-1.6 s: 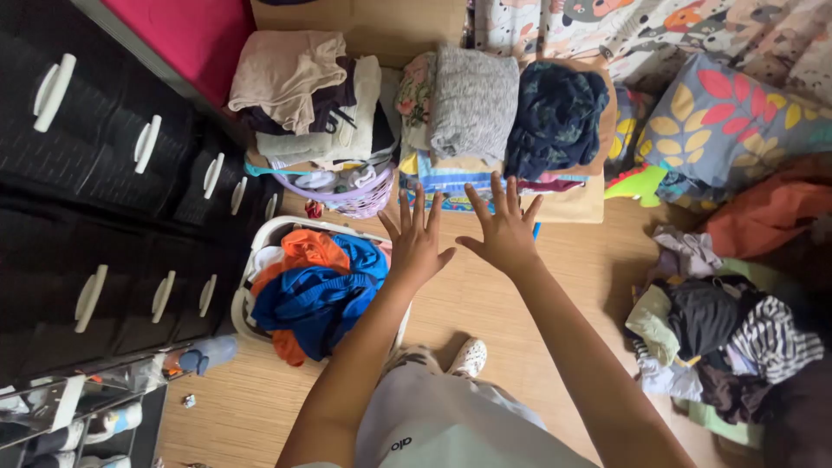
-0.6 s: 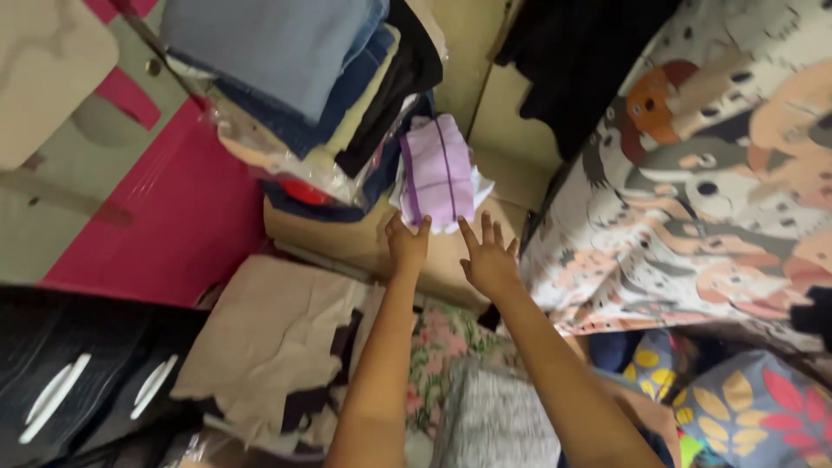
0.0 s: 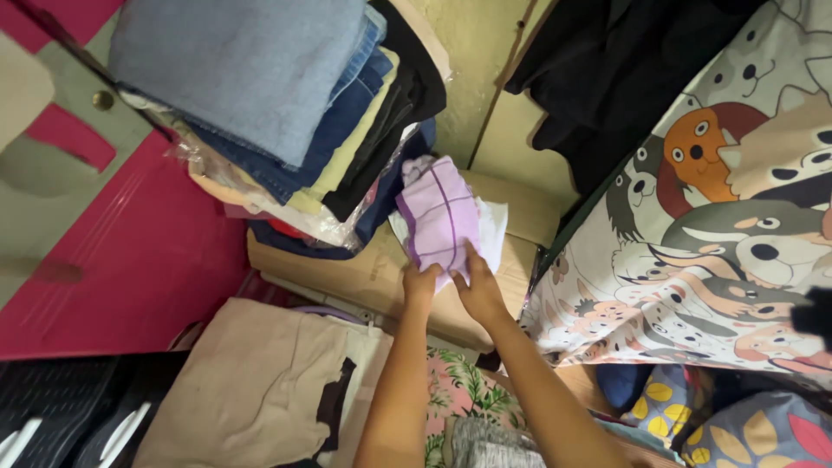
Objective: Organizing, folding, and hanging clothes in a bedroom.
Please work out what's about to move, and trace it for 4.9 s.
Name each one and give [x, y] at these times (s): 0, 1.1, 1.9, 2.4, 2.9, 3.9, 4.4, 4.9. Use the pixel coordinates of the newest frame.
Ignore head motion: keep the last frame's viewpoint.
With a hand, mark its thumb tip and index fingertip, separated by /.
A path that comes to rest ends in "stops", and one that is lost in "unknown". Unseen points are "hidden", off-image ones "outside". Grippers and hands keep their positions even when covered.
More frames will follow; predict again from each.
folded lilac checked cloth with white cloth: [442, 218] [440, 297] outside outside outside outside stops
left hand: [440, 269]/[424, 257] [433, 341]/[422, 315] outside outside outside outside outside outside
right hand: [453, 276]/[468, 240] [447, 349]/[452, 317] outside outside outside outside outside outside

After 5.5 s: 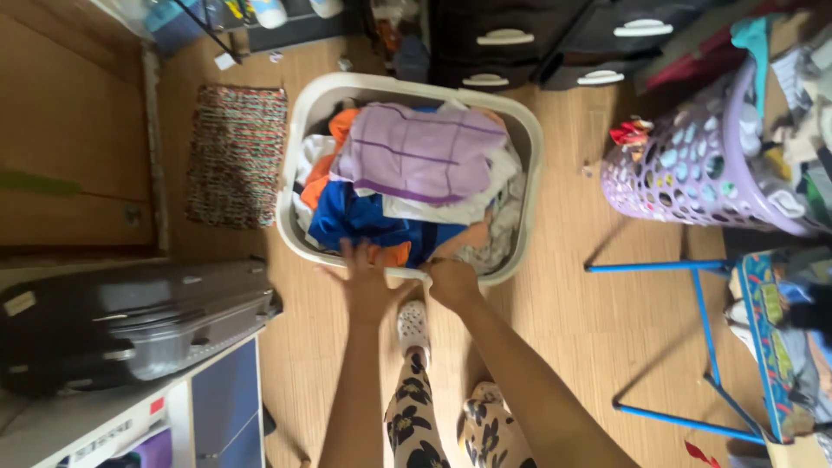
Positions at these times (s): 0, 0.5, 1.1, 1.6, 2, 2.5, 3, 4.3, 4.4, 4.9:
white laundry basket: [410, 178] [412, 155] [406, 130] [422, 126] stops
left hand: [416, 282]/[381, 250] [436, 258]/[412, 247] [423, 225]/[402, 211] [426, 239]/[418, 193] [490, 286]/[521, 239] outside outside outside outside outside
right hand: [436, 282]/[419, 270] [478, 240]/[471, 236] [467, 210]/[459, 204] [454, 230]/[454, 183] [525, 261]/[547, 218] outside outside outside outside outside

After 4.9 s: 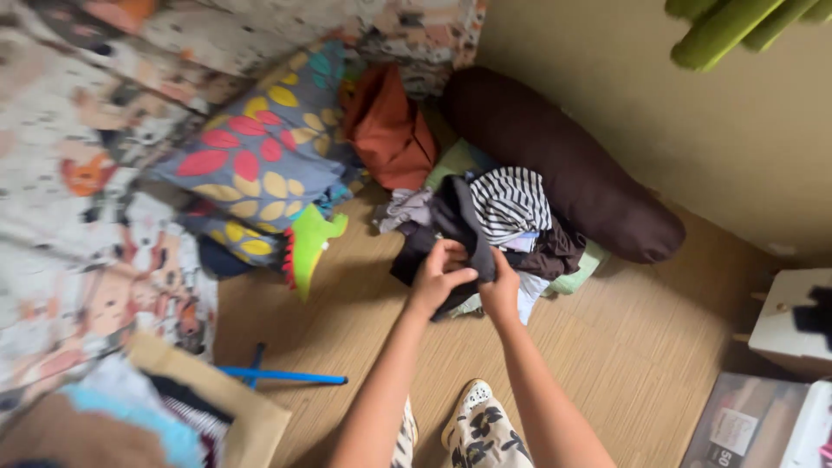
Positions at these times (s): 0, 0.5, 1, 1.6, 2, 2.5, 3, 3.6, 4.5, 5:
black shorts: [449, 247] [435, 290] [423, 276] [436, 284] [417, 298] [444, 299] [477, 304] [387, 338] outside outside
left hand: [470, 275]/[461, 251] [396, 271]/[368, 215] [408, 321]/[403, 265] [393, 300]/[391, 272] [372, 287]/[351, 244] [381, 282]/[393, 279] [461, 280]/[446, 283] [391, 438]/[323, 399] outside outside
right hand: [481, 273]/[486, 246] [479, 289]/[471, 258] [482, 319]/[466, 299] [475, 314]/[478, 275] [489, 282]/[521, 224] [485, 309]/[483, 274] [514, 368]/[502, 305] [441, 388]/[401, 361] outside outside

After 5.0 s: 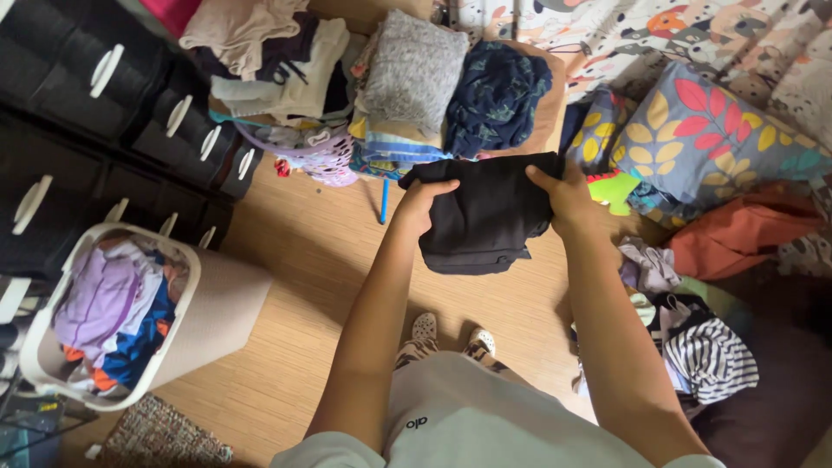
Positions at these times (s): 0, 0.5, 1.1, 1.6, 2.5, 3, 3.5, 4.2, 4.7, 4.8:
black shorts: [481, 212] [421, 214] [348, 127] outside outside outside outside outside stops
left hand: [456, 182]/[458, 167] [392, 172]/[331, 167] [358, 114]/[355, 103] [221, 54]/[231, 18] [223, 41]/[237, 48] outside outside outside outside outside
right hand: [530, 171]/[533, 165] [454, 197]/[452, 170] [383, 127]/[393, 89] [323, 43]/[319, 56] [277, 53]/[305, 48] outside outside outside outside outside

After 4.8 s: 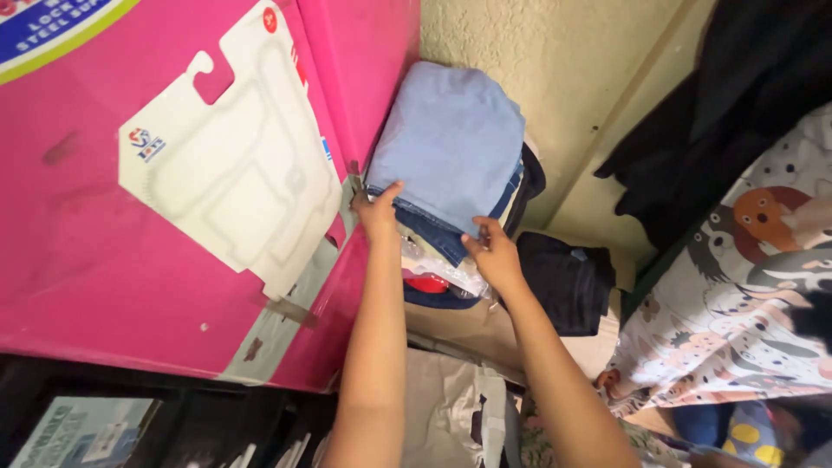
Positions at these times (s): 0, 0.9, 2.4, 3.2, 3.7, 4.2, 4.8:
folded light blue jeans: [446, 146] [583, 279] [565, 282] [584, 285] stops
black cap with red A: hidden [473, 136] [473, 136] [469, 148] [526, 256] [451, 413] [445, 424]
left hand: [398, 186]/[372, 184] [529, 281]/[504, 247] [539, 329]/[556, 312] [450, 195]/[432, 186] [442, 289]/[430, 260] [428, 423]/[425, 383] [446, 332]/[444, 324]
right hand: [464, 238]/[477, 217] [633, 320]/[611, 290] [574, 325]/[587, 302] [491, 200]/[493, 185] [532, 281]/[540, 246] [481, 415]/[492, 395] [478, 392]/[473, 354]

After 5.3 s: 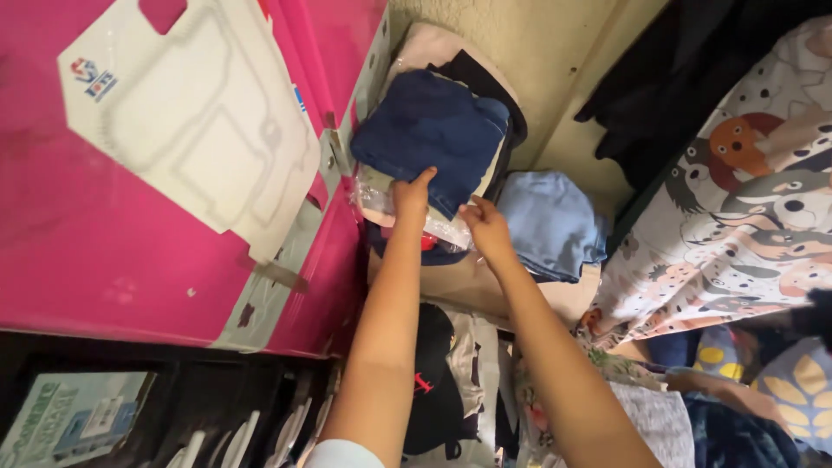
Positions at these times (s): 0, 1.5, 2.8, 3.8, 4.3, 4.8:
folded dark blue jeans: [429, 137] [547, 258] [679, 434] [653, 467] stops
khaki drawstring shorts: [380, 182] [489, 198] [556, 256] [508, 273] [504, 277] [506, 290]
folded black garment: [491, 94] [531, 160] [537, 192] stops
left hand: [433, 165]/[420, 177] [493, 241]/[483, 233] [618, 382]/[592, 365] [490, 272]/[457, 240] [477, 275]/[474, 264] [496, 306]/[493, 274]
right hand: [461, 208]/[472, 196] [587, 260]/[584, 248] [638, 458]/[657, 412] [495, 289]/[517, 262] [489, 285]/[499, 291] [510, 291]/[517, 275]

